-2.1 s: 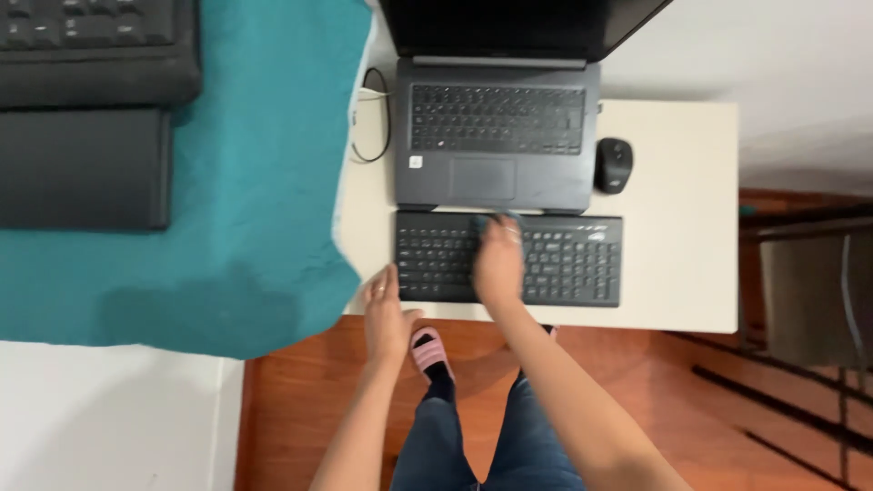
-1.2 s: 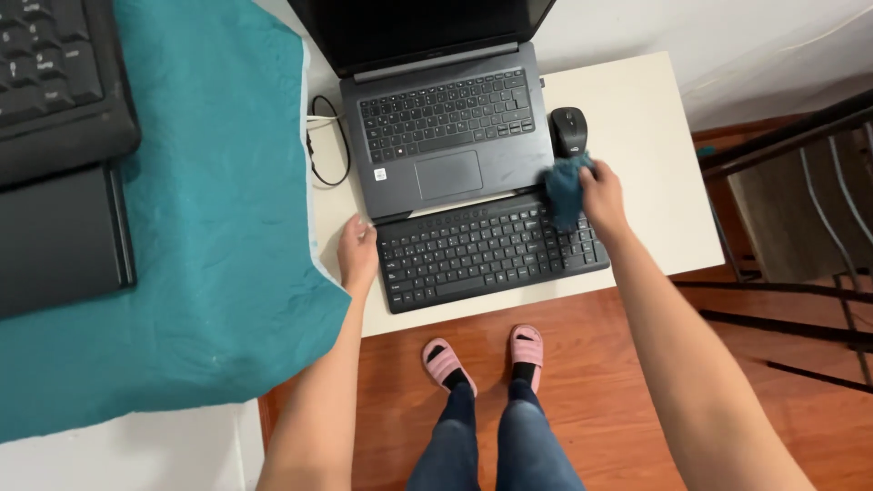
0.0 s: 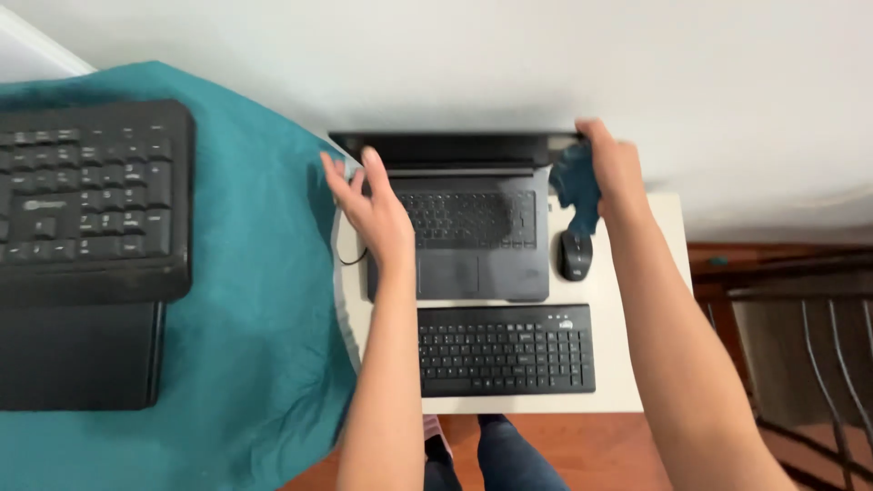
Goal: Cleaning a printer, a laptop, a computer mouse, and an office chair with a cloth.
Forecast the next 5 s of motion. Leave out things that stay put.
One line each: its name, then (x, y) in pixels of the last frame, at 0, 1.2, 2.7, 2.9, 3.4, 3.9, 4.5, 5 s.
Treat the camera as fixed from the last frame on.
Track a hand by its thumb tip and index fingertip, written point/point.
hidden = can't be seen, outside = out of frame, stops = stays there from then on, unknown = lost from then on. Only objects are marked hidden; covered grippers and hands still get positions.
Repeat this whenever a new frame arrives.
teal cleaning cloth: (576, 185) (547, 299) (483, 261) (422, 257) (549, 308) (395, 324) (548, 383) (510, 399)
dark gray Acer laptop: (461, 215) (451, 230) (459, 224) (458, 228) (456, 252) stops
left hand: (372, 154)/(324, 150) (378, 290)/(370, 274) (374, 294)/(365, 280) (372, 296)/(363, 283) (386, 311)/(354, 297) (411, 402)/(376, 341) (416, 400)/(371, 340) (415, 403)/(369, 341)
right hand: (585, 121)/(575, 147) (533, 285)/(548, 273) (471, 287)/(464, 260) (419, 281)/(405, 257) (535, 325)/(545, 298) (389, 350)/(384, 328) (545, 388)/(555, 372) (512, 412)/(509, 396)

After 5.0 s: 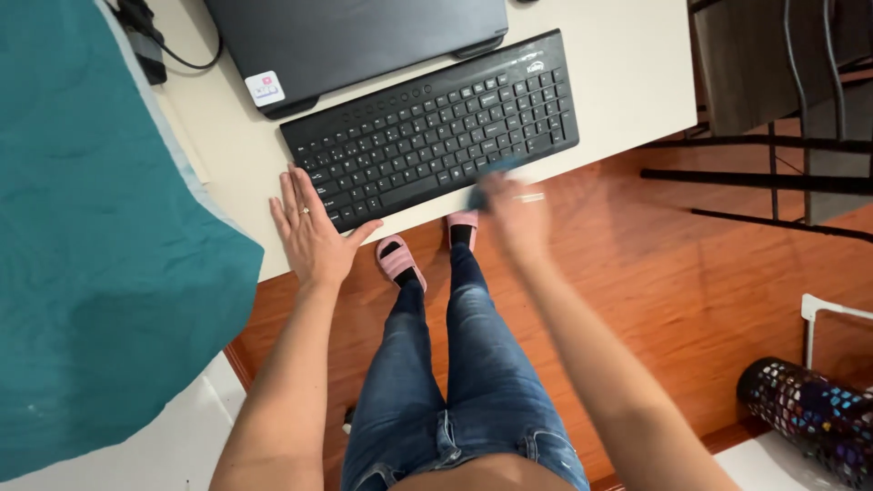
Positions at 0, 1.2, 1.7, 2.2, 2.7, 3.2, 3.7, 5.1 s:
teal cleaning cloth: (491, 181) (558, 158) (518, 65) (314, 114) (477, 94) (484, 133) (439, 101) (605, 105)
left hand: (382, 224)/(294, 169) (324, 193)/(293, 168) (380, 219)/(295, 165) (369, 225)/(297, 169) (380, 219)/(292, 165) (379, 222)/(296, 167) (381, 222)/(294, 170) (527, 165)/(498, 114)
right hand: (497, 196)/(490, 179) (564, 143)/(574, 126) (506, 81)/(520, 48) (328, 145)/(316, 122) (476, 121)/(466, 92) (493, 171)/(477, 141) (421, 137)/(418, 127) (586, 140)/(589, 106)

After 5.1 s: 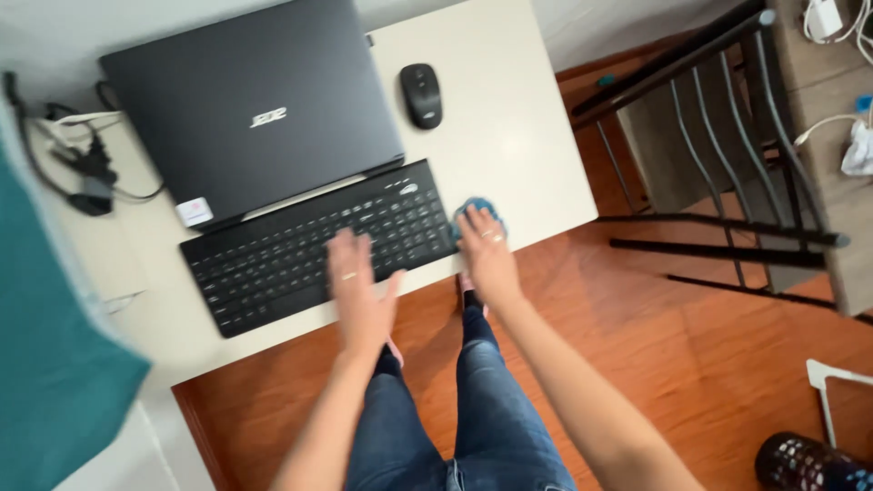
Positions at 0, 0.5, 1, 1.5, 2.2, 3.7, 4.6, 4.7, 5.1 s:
teal cleaning cloth: (476, 215) (534, 151) (492, 163) (479, 36) (471, 11) (475, 107) (493, 27) (511, 78) (515, 48)
left hand: (399, 274)/(362, 234) (492, 232)/(463, 196) (488, 239)/(465, 205) (500, 149)/(470, 121) (473, 153)/(468, 146) stops
right hand: (463, 245)/(462, 217) (522, 170)/(520, 144) (492, 194)/(478, 165) (474, 65)/(465, 38) (470, 41)/(451, 16) (474, 141)/(455, 118) (469, 75)/(477, 18) (491, 120)/(497, 63) (491, 77)/(504, 32)

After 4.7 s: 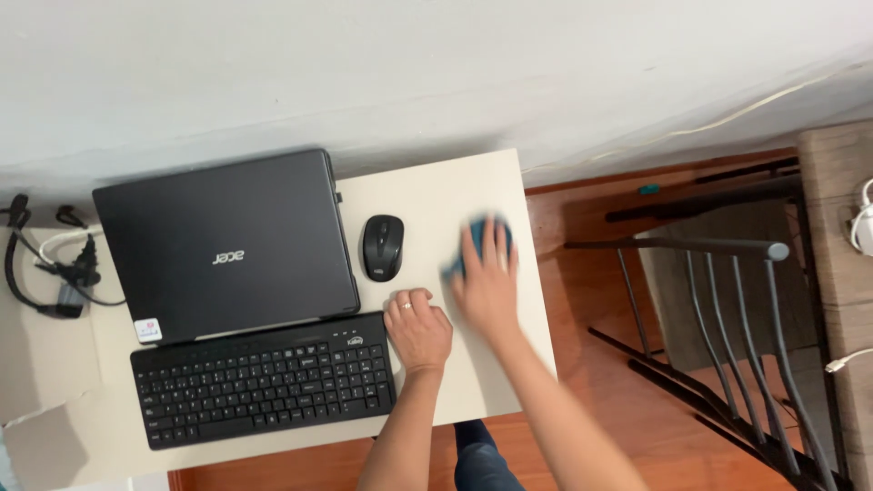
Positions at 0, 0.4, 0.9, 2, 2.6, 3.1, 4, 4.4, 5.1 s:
teal cleaning cloth: (482, 243) (491, 213) (478, 288) (431, 443) (444, 404) (450, 452) (459, 367) (458, 347) (458, 315)
left hand: (428, 305)/(427, 294) (427, 305)/(426, 295) (430, 301)/(427, 293) (425, 407)/(422, 374) (406, 395)/(394, 369) (413, 469)/(396, 416) (424, 393)/(403, 366) (421, 400)/(428, 398) (441, 375)/(433, 353)
right hand: (457, 278)/(470, 225) (466, 234)/(484, 194) (470, 311)/(474, 280) (462, 421)/(450, 387) (526, 401)/(534, 348) (484, 417)/(476, 390) (525, 339)/(524, 314) (517, 400)/(509, 391) (447, 356)/(419, 336)

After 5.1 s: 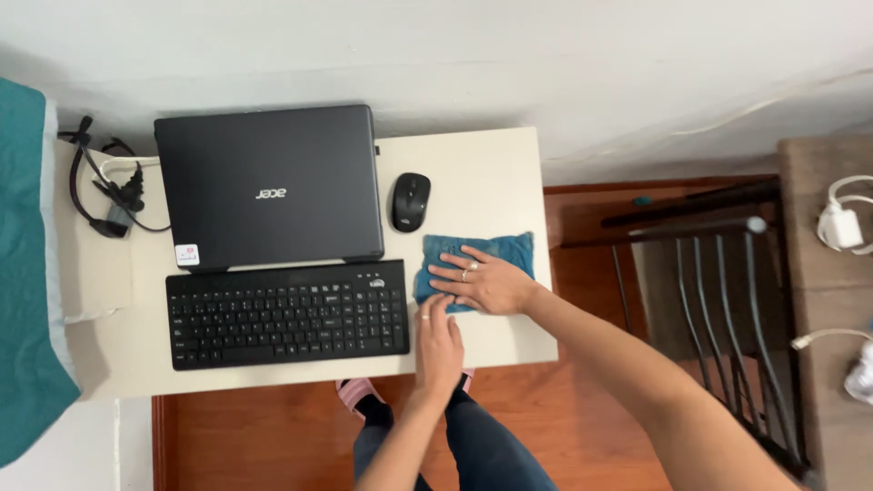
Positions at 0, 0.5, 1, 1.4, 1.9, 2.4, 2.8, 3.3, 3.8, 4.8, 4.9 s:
teal cleaning cloth: (473, 266) (486, 187) (488, 253) (511, 238) (479, 207) (486, 321) (462, 354) (357, 356) (315, 370) outside outside
left hand: (453, 318)/(448, 297) (469, 300)/(442, 272) (454, 300)/(441, 272) (451, 300)/(440, 271) (452, 301)/(441, 272) (448, 341)/(446, 311) (413, 407)/(417, 373) outside outside outside outside
right hand: (459, 303)/(436, 283) (454, 206)/(449, 170) (459, 256)/(473, 222) (483, 224)/(506, 197) (448, 212)/(460, 177) (452, 323)/(467, 290) (459, 361)/(454, 345) (375, 357)/(353, 345) (327, 356)/(322, 354) outside outside

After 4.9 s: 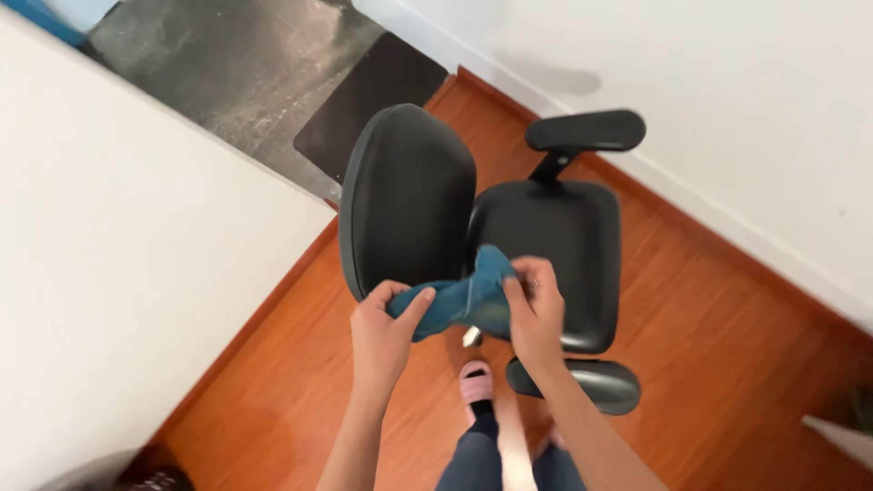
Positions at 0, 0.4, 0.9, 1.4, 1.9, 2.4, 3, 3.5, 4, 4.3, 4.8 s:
teal cleaning cloth: (458, 299) (407, 244) (448, 212) (432, 169) (405, 190) (453, 245) (596, 227) (523, 267) (524, 261) (592, 211) (550, 247)
left hand: (433, 291)/(422, 300) (383, 191)/(354, 162) (356, 175)/(334, 151) (364, 173)/(342, 147) (370, 178)/(358, 147) (410, 199)/(400, 151) (509, 311)/(470, 264) (514, 328)/(469, 277) stops
right hand: (506, 276)/(508, 268) (399, 252)/(418, 227) (448, 209)/(456, 198) (428, 180)/(447, 159) (384, 204)/(399, 192) (458, 239)/(456, 235) (586, 237)/(590, 231) (521, 278)/(517, 259) (529, 269)/(526, 253) (575, 220)/(592, 202) (552, 259)/(547, 244)

